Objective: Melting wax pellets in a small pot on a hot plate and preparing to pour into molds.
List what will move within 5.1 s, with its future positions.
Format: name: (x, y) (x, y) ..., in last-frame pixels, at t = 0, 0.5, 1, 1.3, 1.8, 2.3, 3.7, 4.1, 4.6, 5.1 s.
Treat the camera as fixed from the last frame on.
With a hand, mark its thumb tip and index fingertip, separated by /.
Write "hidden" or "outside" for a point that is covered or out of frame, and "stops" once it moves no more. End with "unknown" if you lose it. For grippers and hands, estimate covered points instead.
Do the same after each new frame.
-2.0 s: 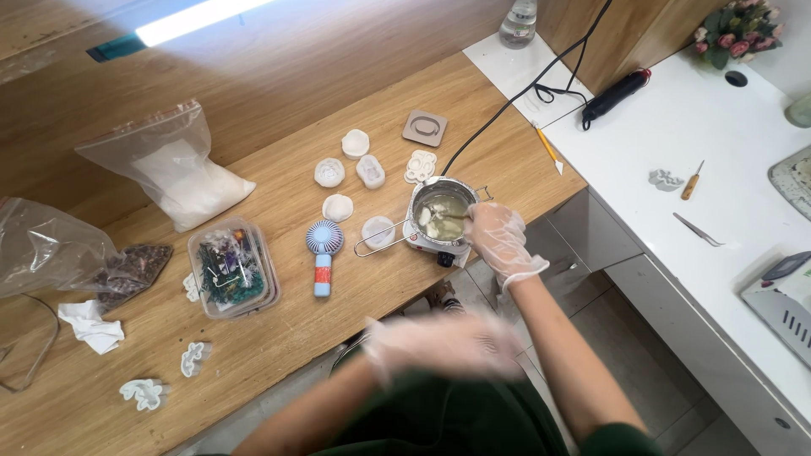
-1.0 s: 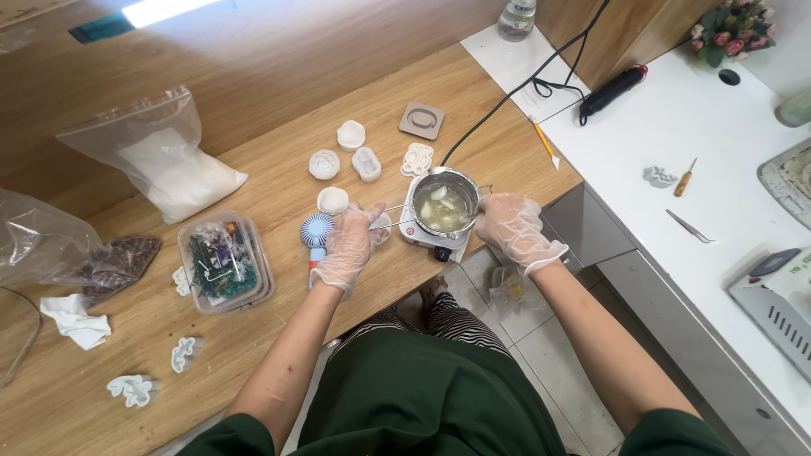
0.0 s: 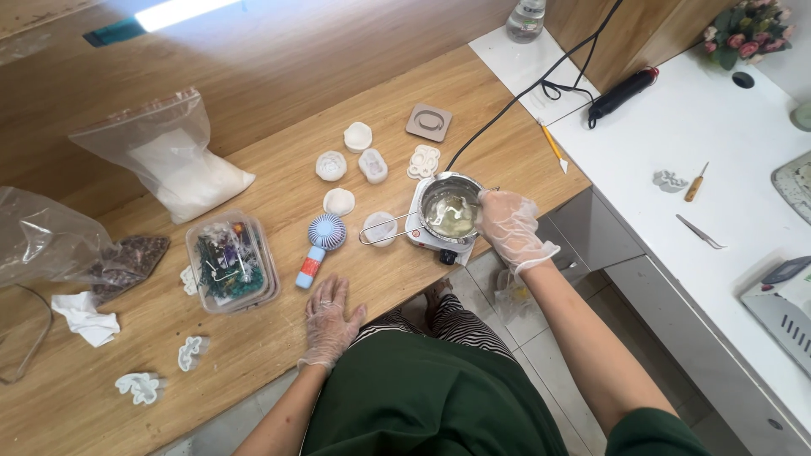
yellow stirring spatula: (469, 201) (469, 199) (469, 205) (481, 215) (472, 204) (468, 208) (465, 214) (473, 221) stops
left hand: (363, 308)/(343, 278) (364, 306)/(345, 279) (366, 304)/(349, 274) (405, 247)/(391, 204) (411, 229)/(406, 205) (416, 231)/(405, 215) stops
right hand: (483, 212)/(483, 208) (479, 209)/(481, 209) (479, 211)/(479, 212) (490, 226)/(497, 217) (483, 216)/(486, 213) (477, 216)/(482, 213) (477, 223)/(472, 222) (486, 224)/(481, 223) stops

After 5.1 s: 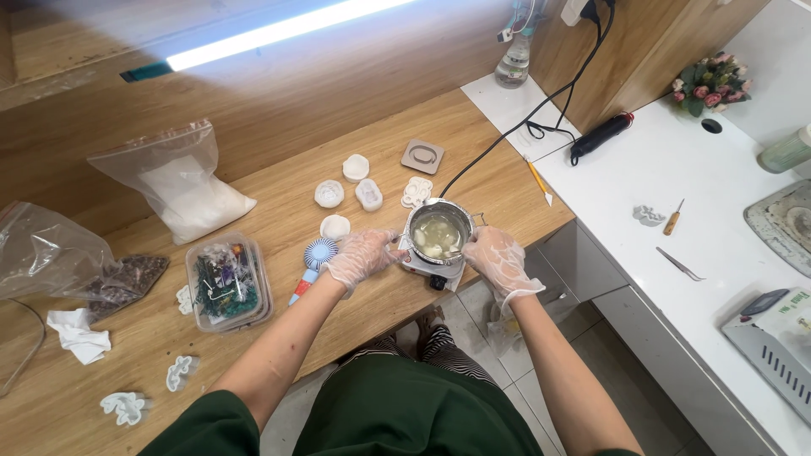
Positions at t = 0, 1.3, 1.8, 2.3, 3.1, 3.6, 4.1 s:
yellow stirring spatula: (457, 248) (447, 233) (449, 240) (452, 244) (438, 231) (438, 236) (439, 241)
right hand: (470, 248)/(470, 249) (460, 235)/(455, 235) (464, 240)/(459, 241) (466, 240)/(467, 240) (453, 234)/(454, 235) stops

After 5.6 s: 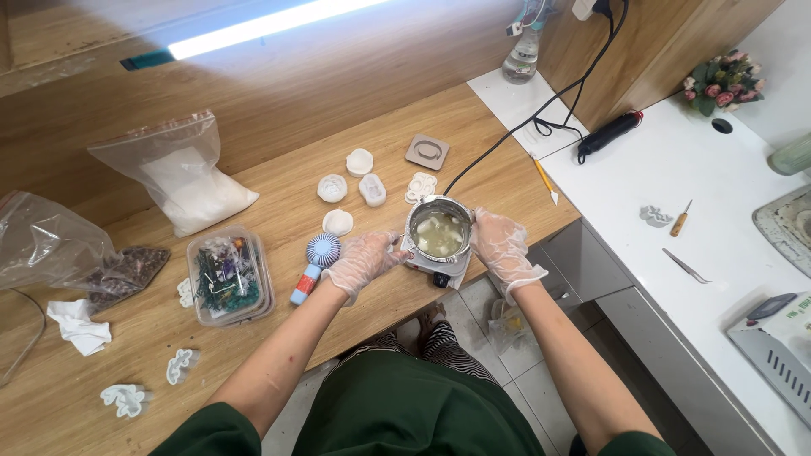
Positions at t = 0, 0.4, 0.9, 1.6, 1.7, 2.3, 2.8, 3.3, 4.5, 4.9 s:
yellow stirring spatula: (464, 220) (455, 240) (458, 249) (465, 221) (465, 222) (465, 223) (455, 250) (462, 233) (461, 224) (459, 242)
right hand: (477, 222)/(477, 223) (474, 241)/(466, 242) (472, 249)/(469, 248) (478, 227)/(481, 224) (482, 228)/(484, 226) (479, 228)/(479, 227) (470, 248)/(467, 251) (471, 229)/(472, 235) (474, 225)/(476, 224) (473, 235)/(476, 235)

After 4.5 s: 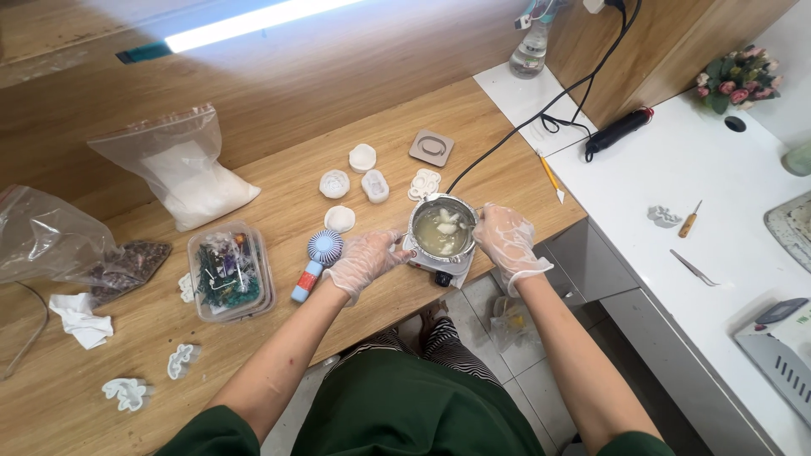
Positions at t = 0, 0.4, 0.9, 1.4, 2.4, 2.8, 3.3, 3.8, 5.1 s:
small steel melting pot: (444, 228) (443, 226) (443, 228) (434, 212) stops
yellow stirring spatula: (466, 223) (465, 240) (461, 226) (477, 229) stops
round translucent silicone mold: (362, 157) (362, 157) (362, 157) (362, 157) (362, 157) (362, 157) (368, 161) (403, 185) (420, 230)
round white wax casting: (362, 156) (362, 156) (362, 156) (362, 156) (362, 156) (362, 156) (368, 160) (403, 185) (418, 231)
left hand: (412, 254)/(399, 242) (413, 254)/(401, 240) (414, 255)/(394, 242) (343, 263)/(315, 240) (342, 209)/(327, 173) (356, 167)/(347, 147) (355, 157)/(353, 151) (393, 171)/(396, 162) (392, 222)/(399, 213)
right hand: (481, 225)/(482, 223) (479, 235)/(482, 235) (475, 218)/(480, 215) (490, 230)/(506, 202) (434, 321)/(429, 308) (413, 331)/(409, 318) (422, 342)/(417, 331) (432, 195)/(431, 176) (423, 210)/(415, 200)

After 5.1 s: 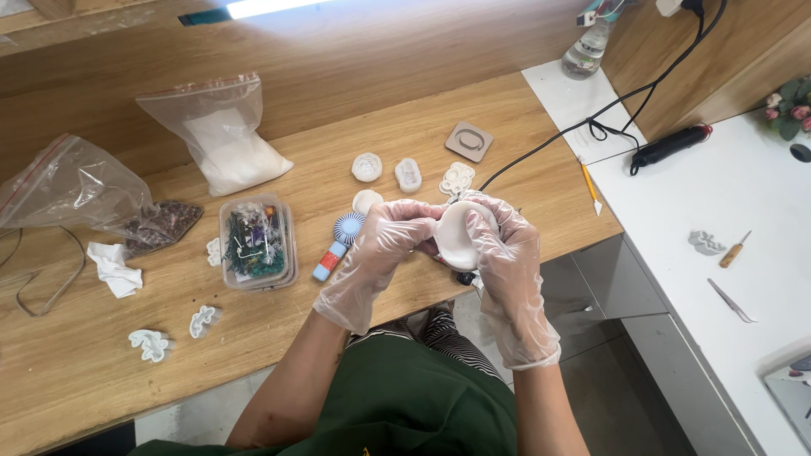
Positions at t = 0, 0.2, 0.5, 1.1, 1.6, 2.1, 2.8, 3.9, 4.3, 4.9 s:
round translucent silicone mold: (465, 236) (469, 237) (466, 236) (469, 237) (457, 240) (455, 239) (448, 242) (544, 220) (532, 215) (494, 221)
round white wax casting: (463, 236) (467, 237) (464, 236) (467, 237) (456, 240) (455, 238) (447, 243) (375, 262) (354, 302) (351, 302)
left hand: (437, 223)/(445, 215) (439, 224)/(447, 217) (438, 225)/(449, 213) (438, 229)/(454, 214) (432, 231)/(443, 208) (434, 231)/(442, 209) (445, 244)/(447, 214) (371, 252)/(379, 243) (351, 296)/(349, 289) (419, 267)/(415, 250)
right hand: (473, 216)/(464, 205) (475, 213)/(465, 203) (472, 215)/(462, 205) (474, 211)/(459, 208) (465, 215)/(451, 209) (469, 213)/(448, 206) (456, 224)/(439, 203) (531, 205)/(515, 203) (519, 202)/(502, 197) (521, 201)/(527, 207)

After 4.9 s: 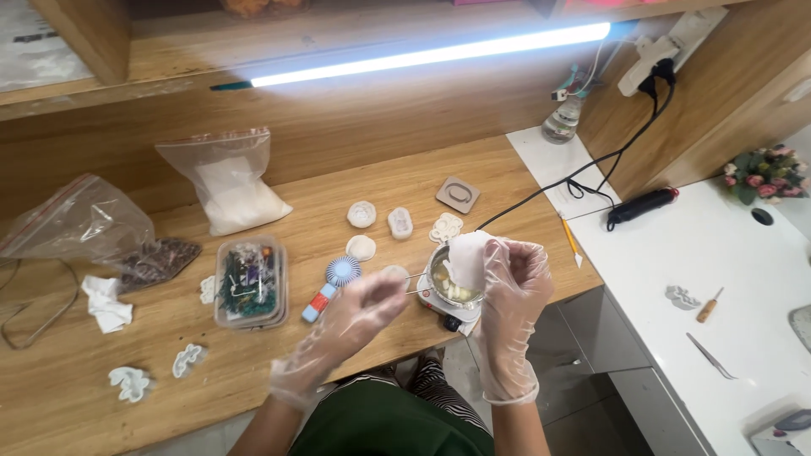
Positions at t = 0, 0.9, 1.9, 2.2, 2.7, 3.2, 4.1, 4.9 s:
yellow stirring spatula: (496, 266) (496, 266) (496, 266) (496, 266) hidden hidden (484, 279) (482, 274)
round translucent silicone mold: (471, 260) (478, 250) (470, 257) (457, 252) (435, 221) (384, 234) (324, 258) (324, 258)
round white wax casting: (337, 340) (328, 331) (328, 331) (328, 331) (328, 331) (328, 331) (341, 330) (317, 280)
left hand: (403, 302)/(400, 287) (441, 247)/(438, 237) (444, 246)/(461, 231) (429, 243)/(438, 241) (411, 235)/(429, 224) (363, 240)/(376, 240) (333, 328)/(318, 322) (306, 275)/(316, 268)
right hand: (494, 242)/(500, 246) (494, 244)/(493, 242) (466, 257)/(452, 272) (460, 261)/(438, 282) (468, 249)/(454, 241) (453, 265)/(444, 260) (507, 278)/(516, 277) (499, 275)/(493, 273)

